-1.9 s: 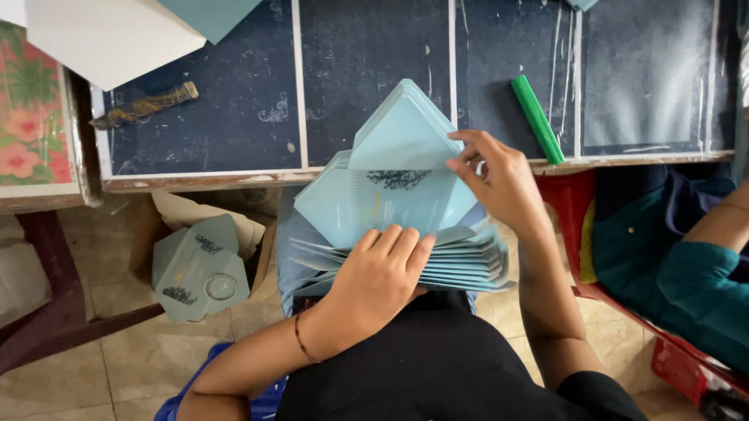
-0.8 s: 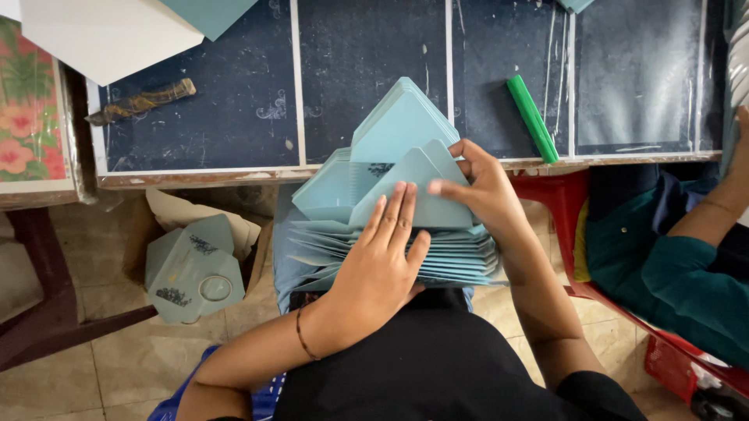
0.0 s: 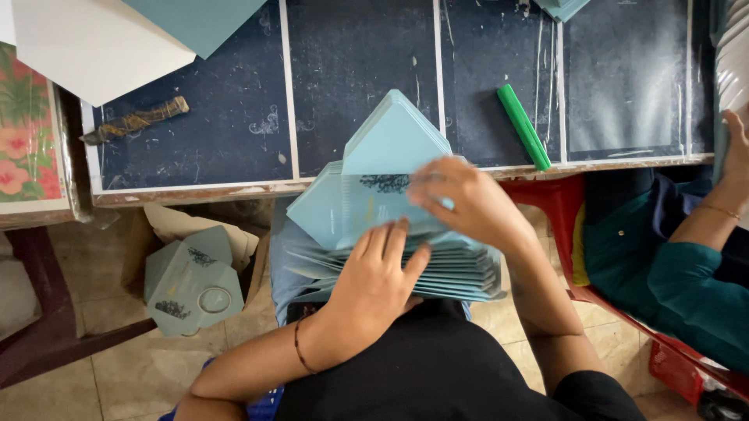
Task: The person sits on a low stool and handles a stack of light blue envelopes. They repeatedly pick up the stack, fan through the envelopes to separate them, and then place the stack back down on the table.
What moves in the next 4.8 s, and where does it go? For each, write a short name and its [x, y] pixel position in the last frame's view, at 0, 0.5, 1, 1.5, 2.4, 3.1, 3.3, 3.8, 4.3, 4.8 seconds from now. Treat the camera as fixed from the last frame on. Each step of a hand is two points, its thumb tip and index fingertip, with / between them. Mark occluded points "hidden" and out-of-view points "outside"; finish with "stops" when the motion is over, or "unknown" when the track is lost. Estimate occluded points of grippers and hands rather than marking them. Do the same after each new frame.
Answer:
stack of light blue envelopes: [390, 222] [391, 221] [388, 230] [390, 231] [390, 240] [391, 242] [391, 242] [390, 236] [393, 243] [394, 245]
left hand: [420, 291]/[428, 250] [421, 284]/[415, 257] [418, 299]/[429, 255] [419, 305]/[411, 257] [417, 288]/[419, 268] [416, 303]/[415, 270] [417, 311]/[440, 257] [406, 288]/[435, 258] [443, 340]/[422, 254] [447, 356]/[430, 252]
right hand: [414, 208]/[408, 198] [447, 242]/[428, 207] [445, 170]/[449, 181] [436, 180]/[466, 196] [437, 201]/[420, 182] [426, 199]/[437, 169] [433, 162]/[449, 141] [423, 203]/[413, 163] [452, 213]/[449, 195] [432, 163]/[429, 142]

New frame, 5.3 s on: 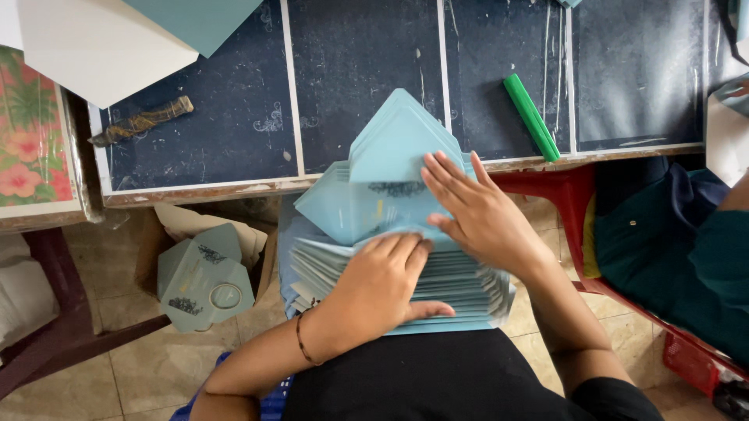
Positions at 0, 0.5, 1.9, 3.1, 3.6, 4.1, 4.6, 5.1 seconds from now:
stack of light blue envelopes: [398, 240] [398, 246] [399, 246] [400, 246] [401, 251] [400, 237] [407, 213] [406, 222]
left hand: [457, 322]/[429, 248] [454, 319]/[429, 250] [452, 307]/[456, 248] [448, 312]/[430, 242] [447, 310]/[434, 236] [413, 300]/[430, 220] [421, 209]/[399, 167] [423, 235]/[397, 213]
right hand: [429, 226]/[420, 177] [452, 177]/[460, 144] [422, 202]/[423, 161] [425, 168]/[421, 141] [432, 150]/[438, 108] [420, 182]/[427, 182] [422, 218]/[428, 162] [428, 236]/[439, 214]

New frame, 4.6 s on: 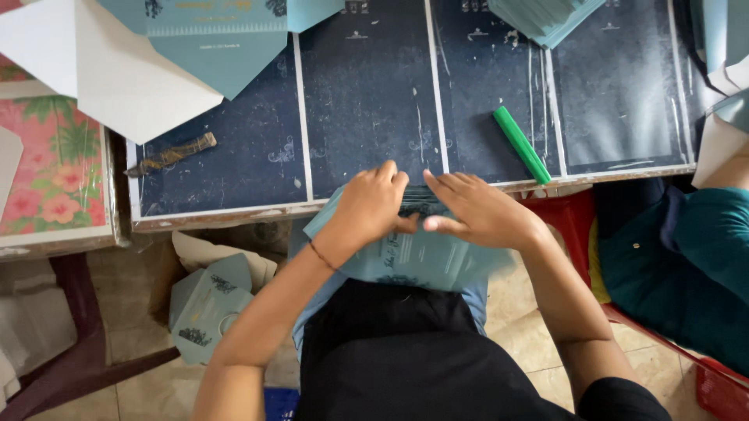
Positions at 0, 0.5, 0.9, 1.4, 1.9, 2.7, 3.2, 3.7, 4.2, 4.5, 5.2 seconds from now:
stack of light blue envelopes: [410, 234] [408, 241] [457, 162] [433, 133] [429, 118] [427, 115] [428, 107] [423, 113] [415, 80] [481, 62] [418, 71]
left hand: [423, 231]/[401, 192] [424, 253]/[399, 233] [459, 184]/[436, 173] [438, 140]/[418, 105] [419, 126]/[404, 100] [401, 147]/[330, 41] [393, 115]/[355, 66] [393, 108]/[349, 38] [347, 172]/[300, 131] [395, 156]/[362, 98] [421, 82]/[421, 16]
right hand: [423, 237]/[427, 187] [430, 255]/[439, 234] [513, 166]/[504, 187] [495, 130]/[501, 92] [489, 105]/[502, 96] [470, 156]/[507, 51] [466, 109]/[498, 87] [411, 114]/[439, 80] [460, 77]/[507, 68] [540, 81]/[523, 80] [441, 97]/outside

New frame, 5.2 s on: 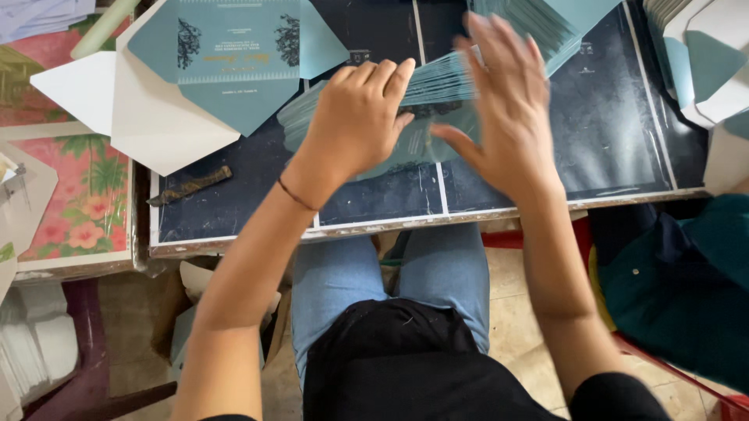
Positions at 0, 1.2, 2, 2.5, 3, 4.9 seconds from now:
stack of light blue envelopes: [410, 111] [425, 126] [419, 138] [478, 57] outside outside
left hand: [413, 120]/[410, 67] [406, 129]/[346, 33] [410, 135]/[363, 58] [417, 84]/[346, 24] outside [354, 86]/[358, 86]
right hand: [430, 132]/[464, 50] [462, 135]/[498, 70] [430, 145]/[444, 84] [564, 17]/[599, 33] outside outside

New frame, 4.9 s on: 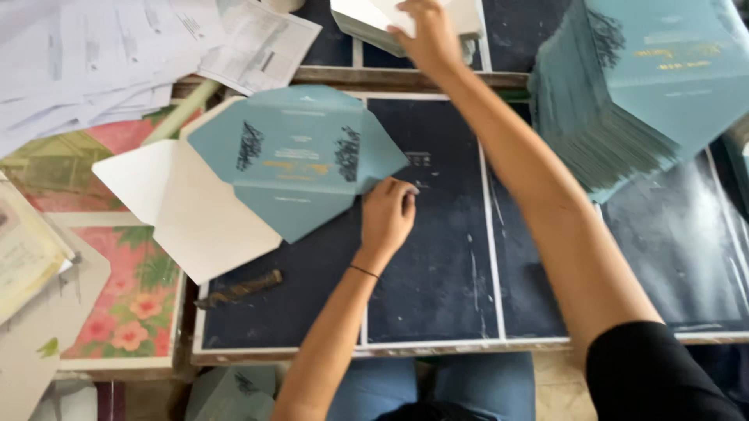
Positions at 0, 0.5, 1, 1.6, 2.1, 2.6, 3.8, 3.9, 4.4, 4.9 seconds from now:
stack of light blue envelopes with white insides: [406, 21] [402, 12] [435, 171] outside [466, 382] [454, 367] [450, 382] [451, 380] [448, 382] [444, 391]
left hand: [412, 198]/[417, 198] [408, 193]/[412, 192] [407, 196]/[388, 177] outside outside [416, 372]/[397, 349] outside outside outside outside
right hand: [369, 19]/outside [324, 29]/[332, 4] unknown

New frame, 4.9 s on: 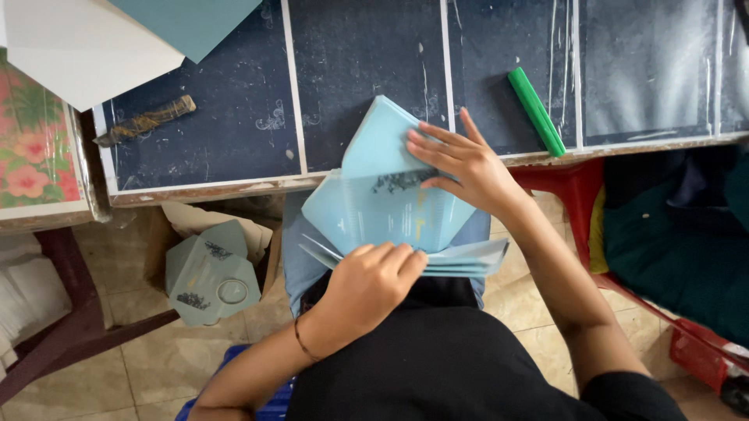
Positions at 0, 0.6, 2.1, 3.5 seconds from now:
left hand: [423, 271]/[417, 264] [417, 267]/[421, 260] [423, 268]/[419, 258] [424, 266]/[426, 241]
right hand: [418, 191]/[409, 153] [422, 192]/[418, 169] [423, 198]/[418, 177] [441, 223]/[441, 212]

